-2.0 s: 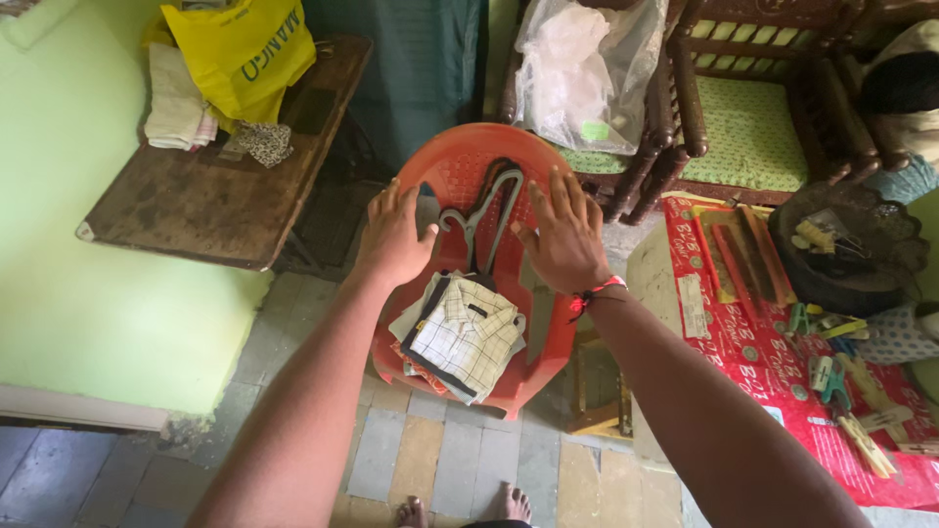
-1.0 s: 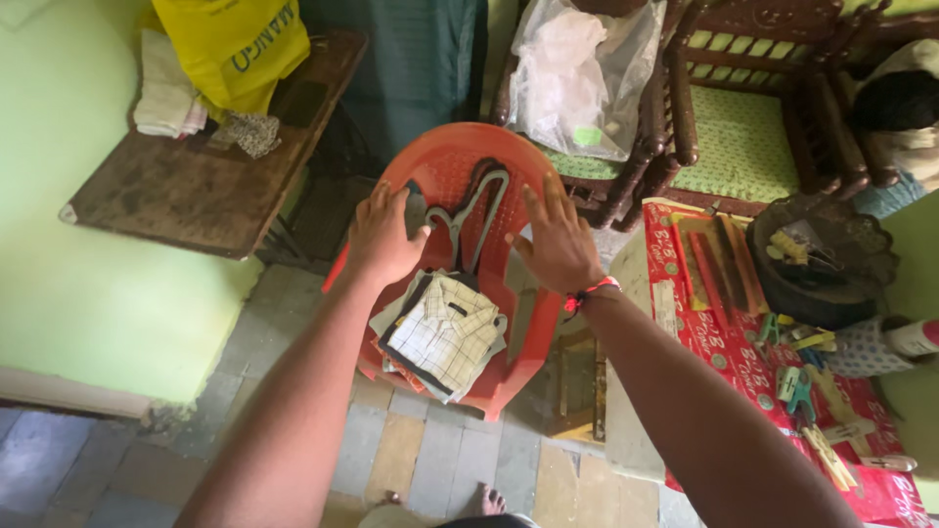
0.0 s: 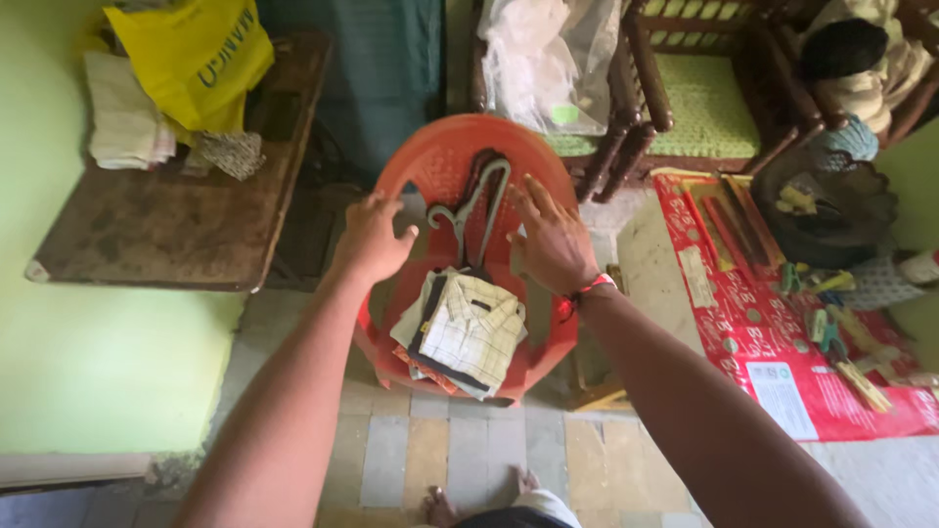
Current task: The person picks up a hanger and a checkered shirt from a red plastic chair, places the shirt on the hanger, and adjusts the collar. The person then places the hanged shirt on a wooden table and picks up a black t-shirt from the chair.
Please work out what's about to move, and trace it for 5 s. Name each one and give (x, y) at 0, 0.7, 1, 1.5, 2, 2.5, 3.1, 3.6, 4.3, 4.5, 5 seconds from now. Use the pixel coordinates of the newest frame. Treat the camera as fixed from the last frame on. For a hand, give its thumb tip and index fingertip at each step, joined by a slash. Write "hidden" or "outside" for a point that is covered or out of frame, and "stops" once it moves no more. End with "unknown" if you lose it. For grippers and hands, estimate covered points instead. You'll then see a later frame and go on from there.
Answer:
left hand: (414, 230)/(396, 203) (437, 218)/(416, 183) (452, 209)/(433, 173) (463, 197)/(439, 172) (465, 194)/(444, 171) (455, 205)/(431, 181) (452, 218)/(432, 202) (452, 223)/(433, 205) (450, 238)/(436, 220) (452, 241)/(436, 225) (450, 243)/(431, 228)
right hand: (514, 241)/(513, 187) (519, 223)/(521, 178) (533, 215)/(531, 187) (527, 204)/(526, 179) (522, 216)/(514, 177) (509, 204)/(504, 164) (502, 221)/(502, 175) (500, 227)/(497, 187) (496, 226)/(500, 191) (497, 225)/(499, 190) (514, 209)/(508, 208)

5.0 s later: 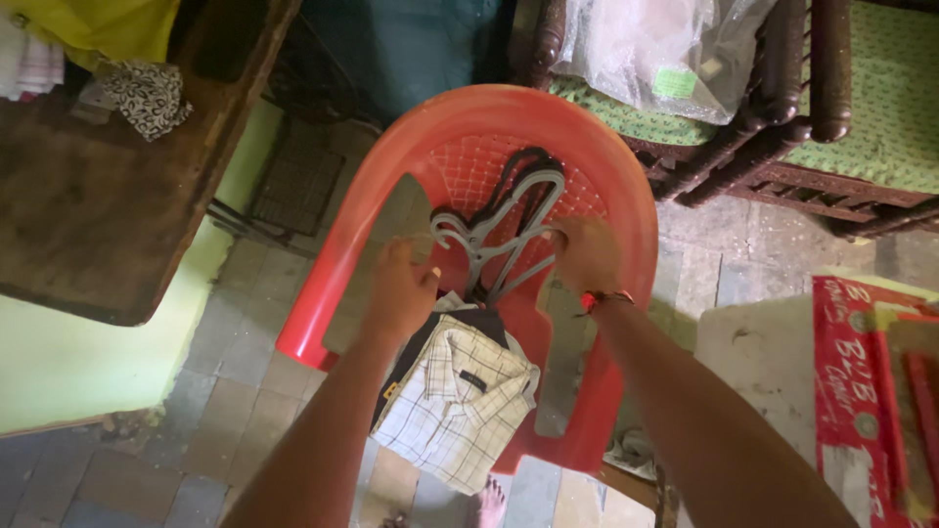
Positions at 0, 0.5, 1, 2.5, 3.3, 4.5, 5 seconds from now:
grey plastic hanger: (496, 258) (509, 246) (502, 261) (636, 342) (562, 347) stops
left hand: (435, 270)/(411, 237) (445, 276)/(415, 233) (433, 261)/(419, 253) (462, 306)/(457, 314) (453, 323)/(443, 308) (465, 372)/(448, 360) (466, 374)/(448, 363)
right hand: (555, 231)/(546, 226) (618, 271)/(607, 270) (667, 375)/(650, 368) (603, 332)/(596, 339) (552, 351)/(547, 352) (550, 352)/(541, 359) (553, 352)/(542, 360)

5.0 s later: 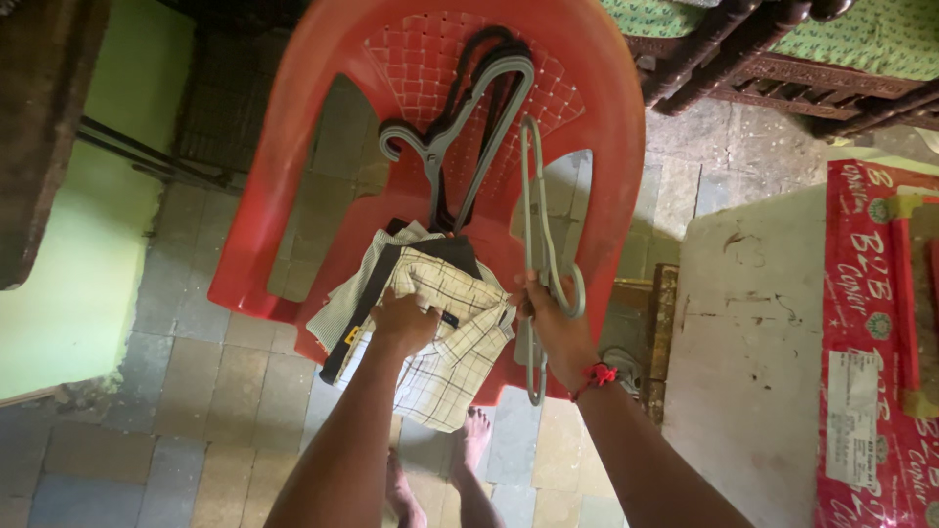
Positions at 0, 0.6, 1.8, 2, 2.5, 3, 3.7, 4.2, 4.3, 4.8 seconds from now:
grey plastic hanger: (538, 261) (542, 265) (590, 261) (598, 252) hidden hidden hidden hidden hidden hidden
white checkered shirt: (442, 340) (435, 343) (448, 419) outside hidden hidden hidden hidden hidden hidden
left hand: (438, 311)/(419, 301) (412, 323)/(404, 321) (445, 341)/(436, 323) (481, 358)/(453, 313) unknown
right hand: (531, 272)/(519, 283) (535, 276)/(526, 286) (566, 289)/(559, 279) (588, 289)/(574, 270) unknown

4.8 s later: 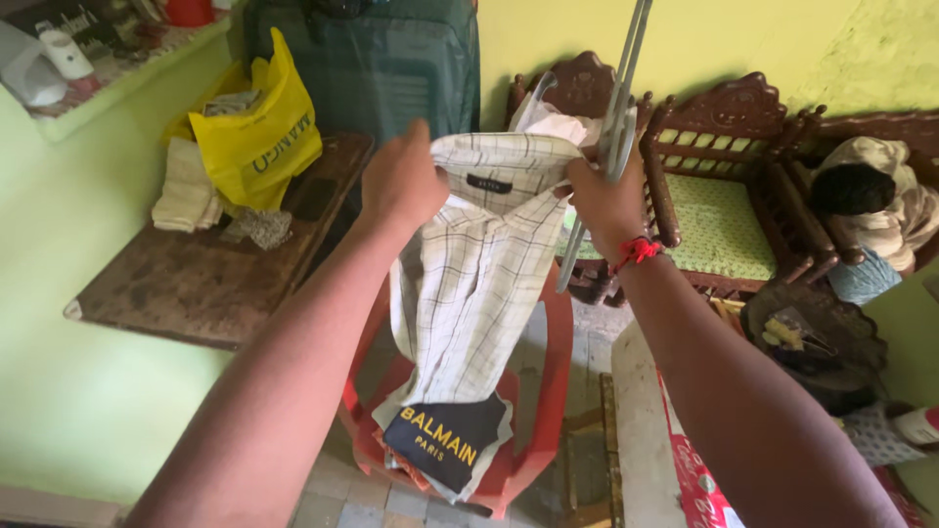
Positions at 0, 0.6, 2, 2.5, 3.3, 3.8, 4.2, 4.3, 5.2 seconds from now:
grey plastic hanger: (609, 139) (589, 136) (652, 116) (610, 149) (661, 145) (620, 155) (601, 181) (603, 185) (593, 213)
white checkered shirt: (472, 271) (458, 257) (481, 225) (471, 208) (494, 242) (484, 241) (476, 258) (455, 275) (443, 261)
left hand: (433, 169)/(421, 146) (466, 137)/(439, 136) (442, 87)/(426, 79) (473, 32)/(469, 9) (454, 120)/(434, 128) (443, 119)/(440, 121) (472, 129)/(468, 123) (469, 143)/(464, 132) (446, 120)/(448, 127)
right hand: (576, 165)/(591, 143) (542, 162)/(562, 146) (621, 92)/(658, 87) (561, 164)/(606, 141) (615, 171)/(641, 142) (598, 183)/(612, 178) (610, 180)/(614, 182) (632, 164)/(627, 181) (628, 178)/(626, 196)

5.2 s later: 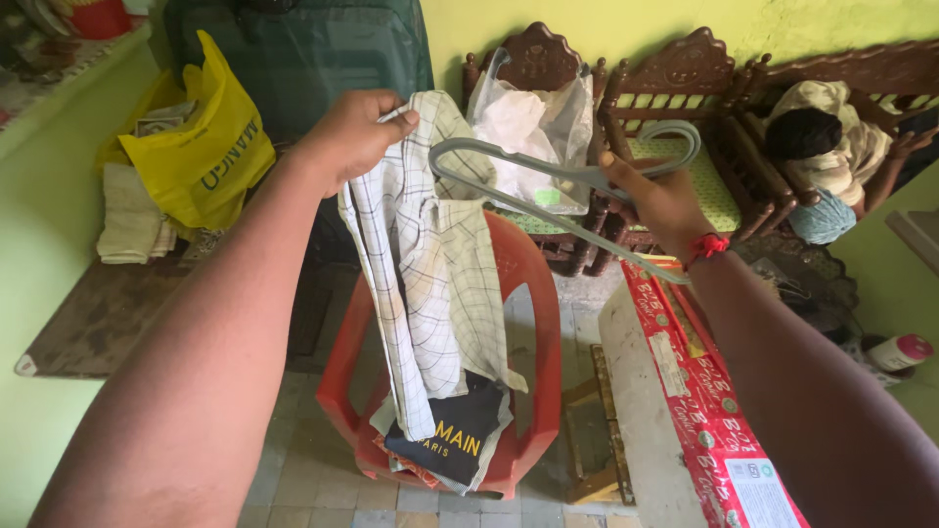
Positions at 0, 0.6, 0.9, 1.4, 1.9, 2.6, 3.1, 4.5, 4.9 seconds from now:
grey plastic hanger: (575, 198) (584, 188) (585, 190) (573, 201) (557, 199) (532, 199) (513, 182) (494, 182) (475, 192)
white checkered shirt: (428, 264) (430, 273) (428, 266) (432, 270) (423, 271) (432, 280) (427, 275) (416, 274) (407, 269)
left hand: (416, 117)/(419, 124) (425, 168)/(424, 152) (428, 141)/(416, 129) (428, 148)/(420, 137) (423, 146)/(411, 131) (444, 165)/(437, 151) (451, 160)/(436, 134) (406, 149)/(418, 140) (432, 166)/(438, 158)
right hand: (608, 160)/(606, 177) (624, 142)/(631, 155) (627, 154)/(631, 166) (612, 162)/(625, 171) (597, 164)/(605, 181) (561, 165)/(580, 163) (544, 148)/(555, 174) (530, 143)/(537, 156) (502, 148)/(510, 160)

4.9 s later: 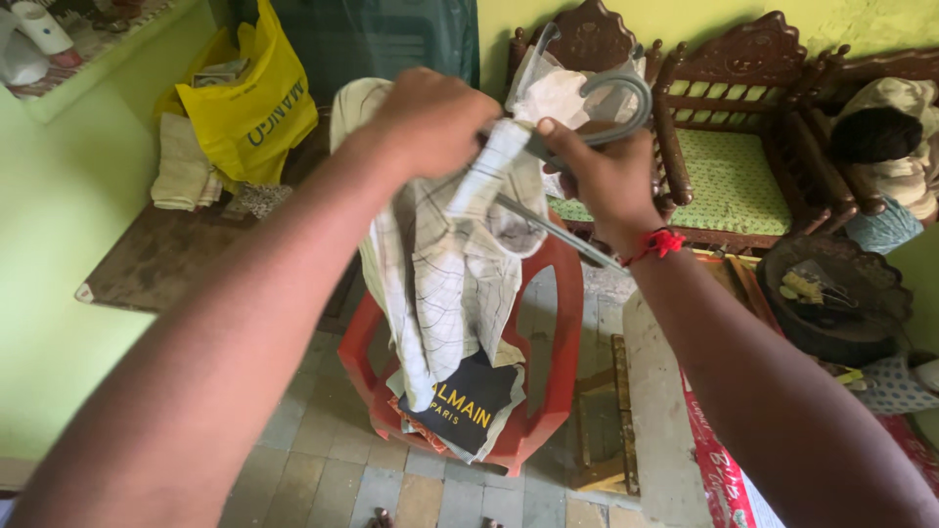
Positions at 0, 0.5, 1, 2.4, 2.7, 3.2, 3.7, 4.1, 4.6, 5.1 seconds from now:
grey plastic hanger: (514, 169) (492, 158) (494, 181) (500, 91) (505, 88) (510, 60) (532, 82) (531, 100) (527, 97) (487, 83)
white checkered shirt: (437, 242) (430, 228) (419, 234) (425, 243) (427, 245) (438, 232) (444, 241) (444, 248) (444, 251) (431, 238)
left hand: (471, 138)/(478, 131) (437, 126)/(456, 117) (454, 135)/(468, 120) (449, 101)/(447, 83) (455, 101)/(454, 82) (466, 84)/(455, 69) (496, 98)/(486, 84) (487, 118)/(484, 107) (480, 114)/(481, 99) (435, 108)/(431, 93)
right hand: (548, 124)/(554, 138) (584, 123)/(560, 161) (533, 179)/(515, 195) (479, 170)/(471, 188) (473, 163)/(467, 178) (490, 157)/(486, 161) (515, 154)/(512, 161) (520, 159)/(516, 168) (518, 150)/(508, 171) (519, 153)/(515, 158)

